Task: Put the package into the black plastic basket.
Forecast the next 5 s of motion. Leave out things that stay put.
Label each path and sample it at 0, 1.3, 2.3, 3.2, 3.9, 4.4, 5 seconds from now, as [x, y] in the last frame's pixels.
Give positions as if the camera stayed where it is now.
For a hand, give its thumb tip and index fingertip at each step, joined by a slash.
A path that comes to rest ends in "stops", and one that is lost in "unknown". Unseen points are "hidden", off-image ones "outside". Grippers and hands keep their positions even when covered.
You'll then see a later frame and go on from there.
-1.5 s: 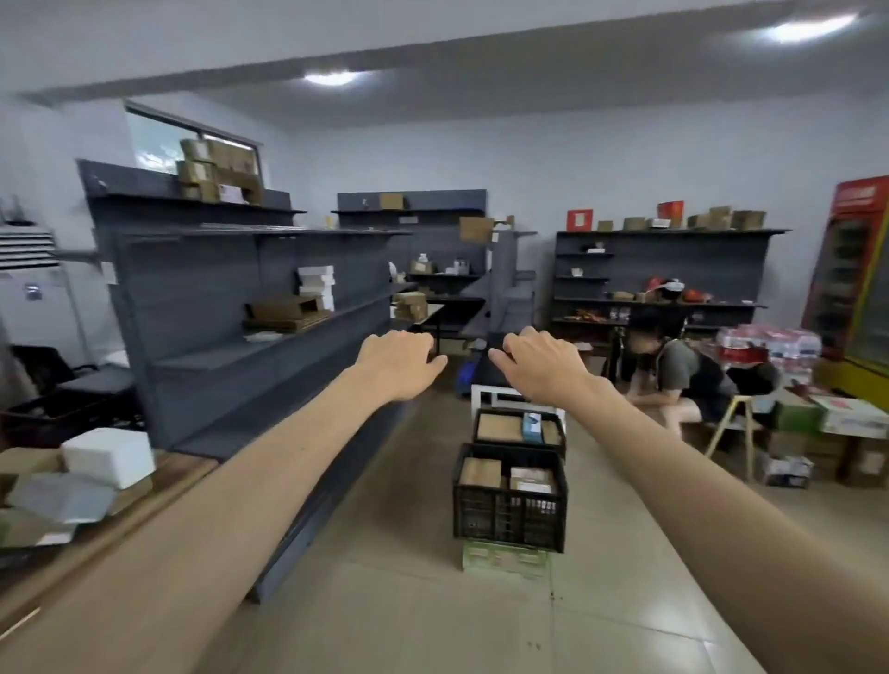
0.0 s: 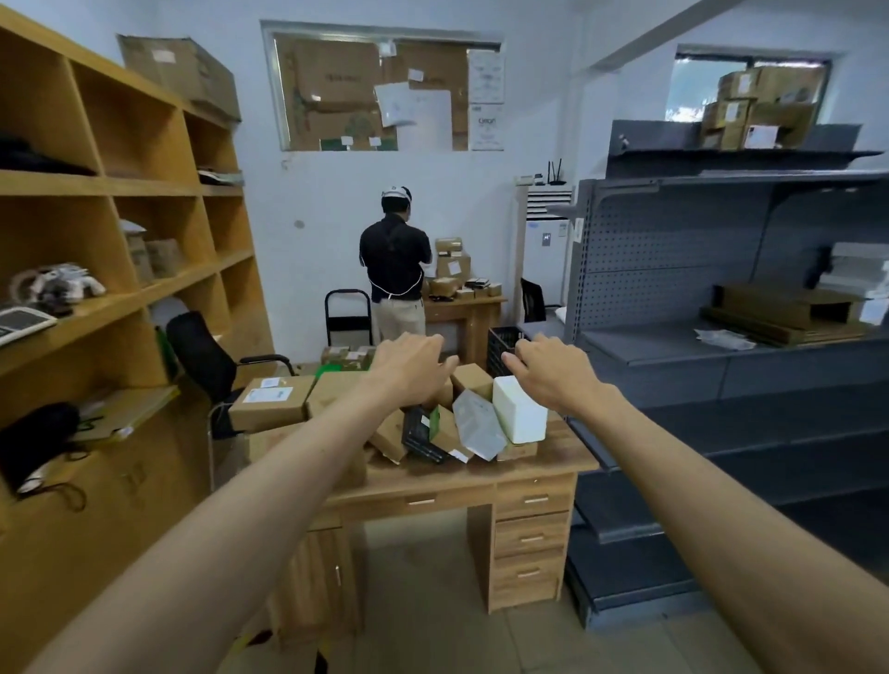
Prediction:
white foam package: [520, 410] [520, 410] [522, 402] [509, 375] [507, 362] [508, 356] [505, 353]
left hand: [456, 352]/[435, 358] [500, 321]/[487, 326] [511, 377]/[501, 380] [525, 356]/[497, 370] [497, 342]/[496, 355] [497, 348]/[494, 344] [507, 343]/[504, 353]
right hand: [506, 351]/[525, 362] [519, 319]/[527, 327] [532, 367]/[539, 371] [526, 356]/[523, 356] [536, 344]/[533, 356] [532, 345]/[526, 355] [524, 346]/[524, 346]

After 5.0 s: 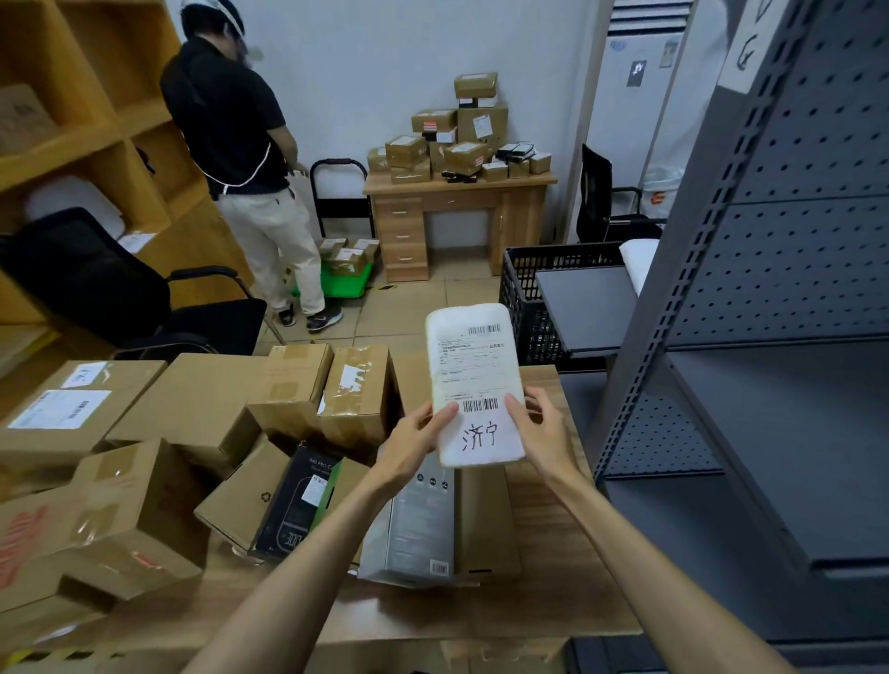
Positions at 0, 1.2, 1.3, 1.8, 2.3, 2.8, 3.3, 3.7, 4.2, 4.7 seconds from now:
white foam package: [475, 385] [461, 159] [460, 126] [448, 110] [79, 97] hidden hidden hidden hidden hidden
left hand: [458, 403]/[460, 405] [424, 198]/[408, 158] [419, 170]/[404, 130] [405, 155]/[393, 109] [56, 155]/[28, 108] unknown
right hand: [508, 398]/[511, 392] [507, 185]/[500, 170] [510, 156]/[504, 137] [498, 146]/[496, 126] [181, 135]/[174, 110] outside unknown

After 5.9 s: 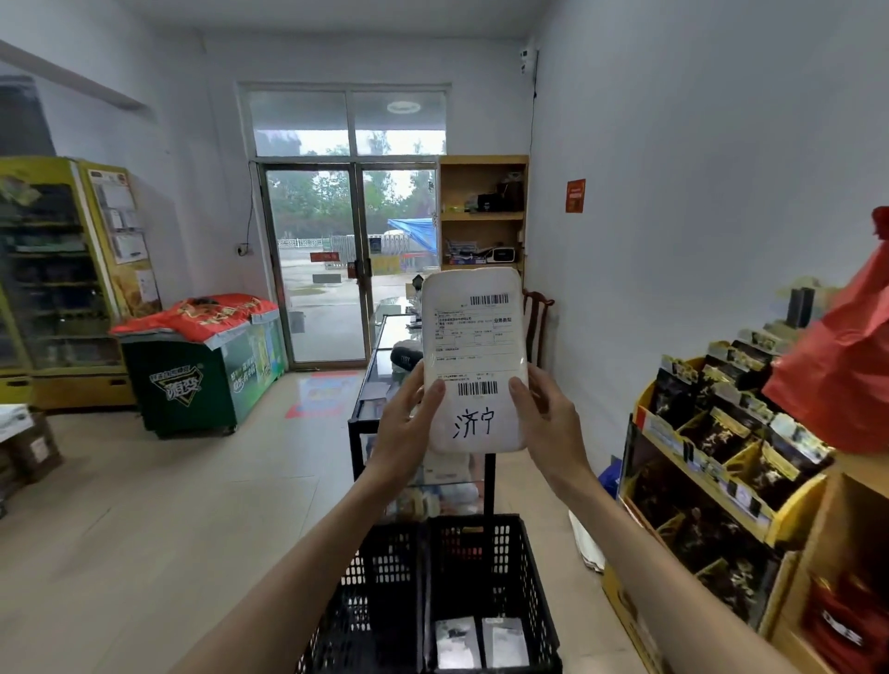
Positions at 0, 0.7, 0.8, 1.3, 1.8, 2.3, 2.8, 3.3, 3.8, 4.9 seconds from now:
white foam package: [474, 360] [467, 339] [462, 338] [462, 360] [471, 398] [468, 479] [476, 534] [477, 549] [473, 549] [462, 564]
left hand: [439, 382]/[440, 358] [444, 351]/[445, 339] [441, 348]/[442, 338] [444, 370]/[445, 364] [457, 410]/[456, 404] [455, 491]/[454, 489] [464, 546]/[465, 544] [467, 561]/[467, 556] [460, 562]/[459, 561] [450, 577]/[448, 577]
right hand: [516, 381]/[512, 362] [493, 351]/[492, 341] [488, 351]/[487, 342] [482, 372]/[481, 367] [488, 411]/[486, 408] [485, 492]/[486, 491] [493, 548]/[493, 546] [493, 564]/[493, 562] [488, 563]/[488, 562] [477, 576]/[478, 574]

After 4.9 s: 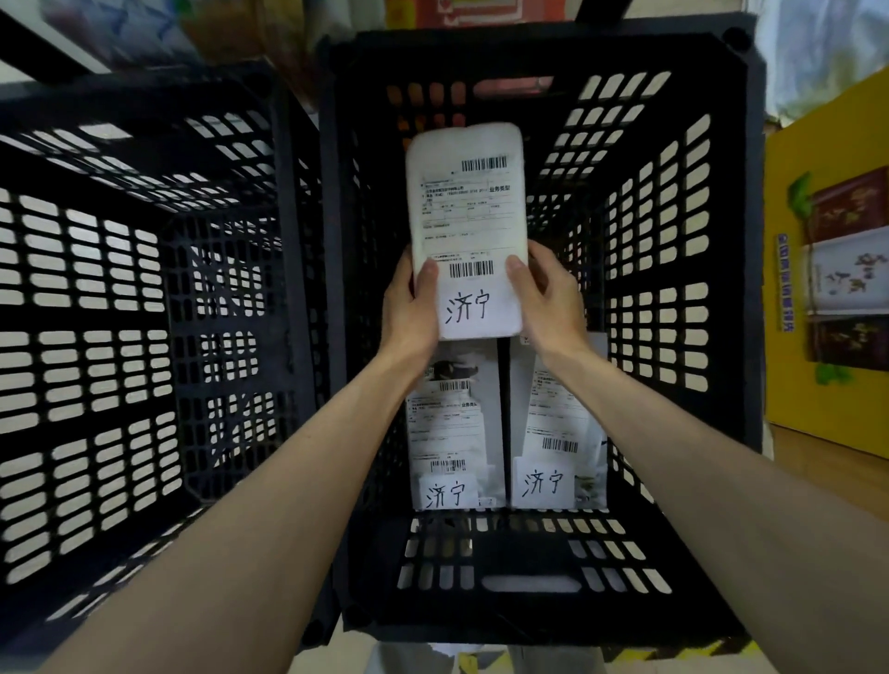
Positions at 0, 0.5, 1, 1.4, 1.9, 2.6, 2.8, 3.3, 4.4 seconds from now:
white foam package: [468, 231] [445, 234] [445, 234] [445, 264] [445, 264] [445, 264] hidden hidden hidden
left hand: [427, 263]/[424, 243] [409, 268]/[387, 248] [422, 309]/[414, 248] [441, 280]/[433, 265] unknown
right hand: [515, 261]/[517, 240] [483, 257]/[493, 244] [473, 288]/[476, 247] [498, 249]/[509, 243] unknown

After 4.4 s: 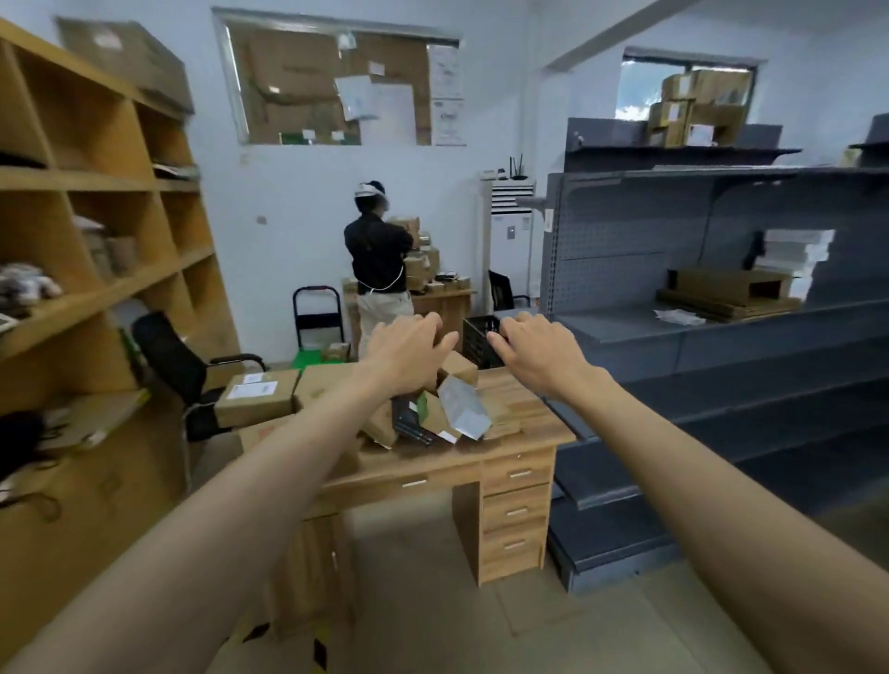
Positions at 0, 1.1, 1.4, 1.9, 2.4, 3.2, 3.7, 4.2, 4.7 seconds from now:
gray box package: [464, 407] [464, 407] [464, 407] [464, 407] [463, 403] [465, 410] [463, 391] [466, 379] [462, 374]
left hand: [455, 331]/[437, 337] [418, 319]/[408, 321] [434, 319]/[424, 321] [463, 338]/[454, 345] [464, 376]/[453, 377] [460, 392]/[456, 389] [461, 376]/[451, 375] [467, 364]/[455, 369] [466, 363]/[457, 370]
right hand: [490, 330]/[508, 338] [435, 316]/[446, 324] [449, 317]/[456, 322] [467, 337]/[470, 344] [476, 384]/[482, 395] [482, 400]/[484, 403] [482, 378]/[488, 381] [476, 367]/[483, 374] [475, 362]/[480, 358]

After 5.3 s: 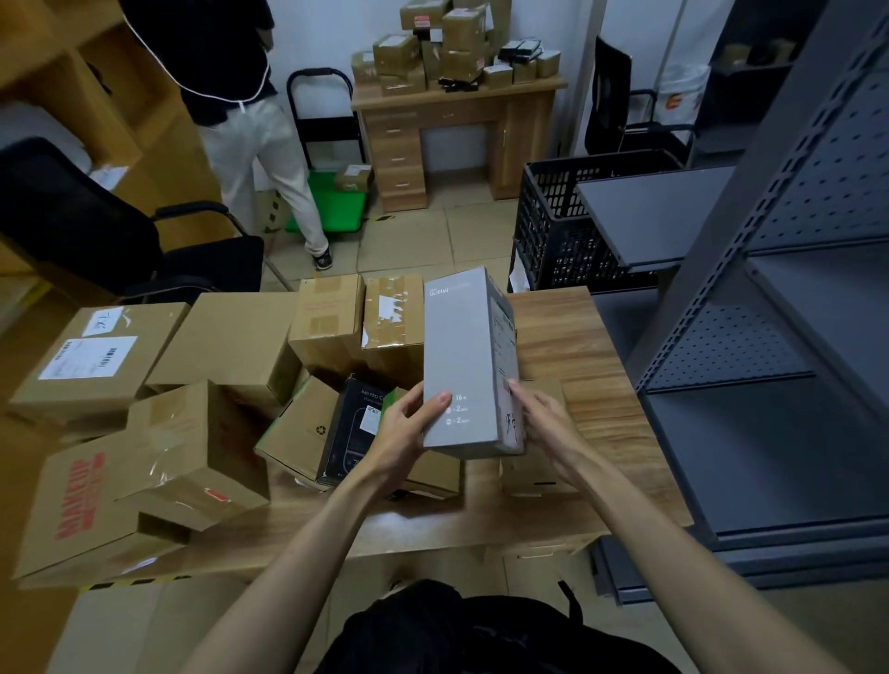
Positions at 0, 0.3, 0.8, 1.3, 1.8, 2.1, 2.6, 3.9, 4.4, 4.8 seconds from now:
gray box package: [471, 364] [474, 364] [471, 365] [468, 349] [469, 170] [480, 34] [494, 15] outside hidden hidden
left hand: [455, 404]/[450, 385] [438, 399]/[428, 359] [439, 405]/[428, 371] [435, 388]/[420, 346] [426, 217]/[405, 165] [421, 99]/[394, 22] [430, 88]/[405, 2] unknown
right hand: [510, 386]/[500, 395] [505, 393]/[509, 391] [506, 401]/[513, 376] [511, 383]/[513, 352] [525, 215]/[529, 177] [552, 95]/[562, 41] [567, 87]/[582, 24] outside unknown

